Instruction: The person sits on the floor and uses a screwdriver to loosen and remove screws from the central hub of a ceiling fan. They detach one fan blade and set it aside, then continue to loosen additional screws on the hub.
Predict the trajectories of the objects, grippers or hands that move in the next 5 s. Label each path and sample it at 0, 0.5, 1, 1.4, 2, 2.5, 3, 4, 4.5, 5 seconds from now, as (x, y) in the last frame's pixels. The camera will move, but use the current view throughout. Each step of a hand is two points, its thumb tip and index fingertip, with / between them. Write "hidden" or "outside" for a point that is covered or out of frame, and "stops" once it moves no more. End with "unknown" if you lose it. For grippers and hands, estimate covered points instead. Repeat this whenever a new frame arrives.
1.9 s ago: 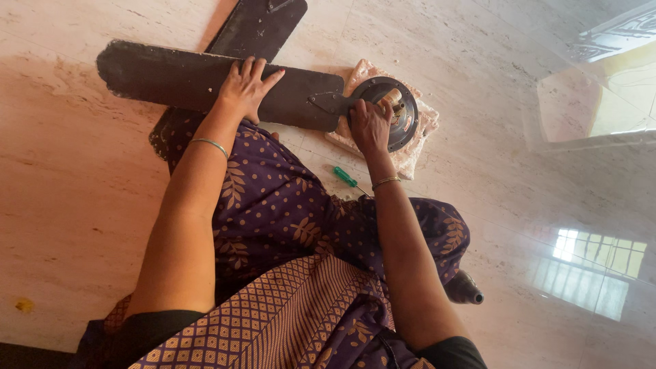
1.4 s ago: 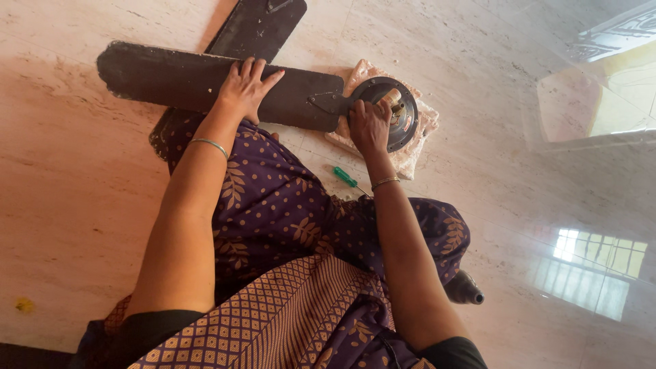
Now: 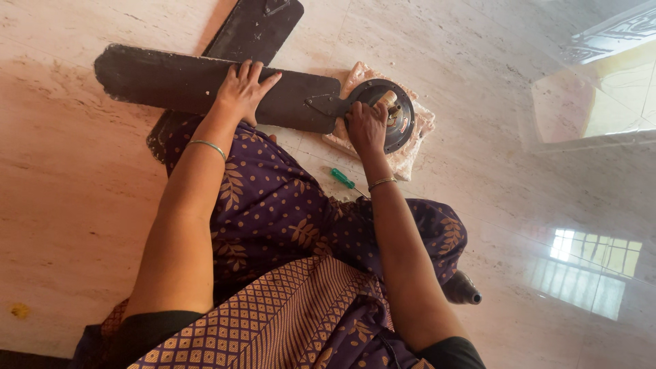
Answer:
right hand: (348, 112)/(355, 112) (346, 112)/(355, 112) (346, 112)/(354, 111) (346, 111)/(354, 111) (350, 113)/(353, 113) (347, 115)/(353, 113) (345, 115)/(353, 113) (425, 138)/(427, 129) (420, 140)/(423, 137) (420, 138)/(422, 136)

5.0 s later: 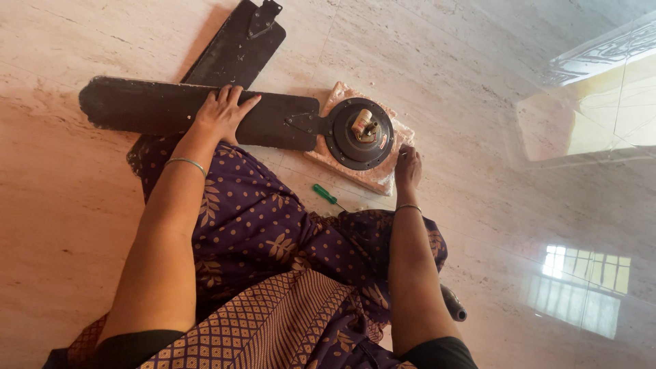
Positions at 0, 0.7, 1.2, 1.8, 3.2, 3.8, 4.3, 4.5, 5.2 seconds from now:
small metal screw: (404, 153) (403, 154) (404, 156) (382, 96) (330, 120) stops
right hand: (400, 152)/(403, 150) (404, 154)/(410, 154) (404, 155)/(410, 155) (383, 100)/(384, 96) (332, 122)/(333, 117) (329, 123)/(335, 119) (326, 123)/(333, 120) (329, 124)/(332, 121) (333, 124)/(331, 121)

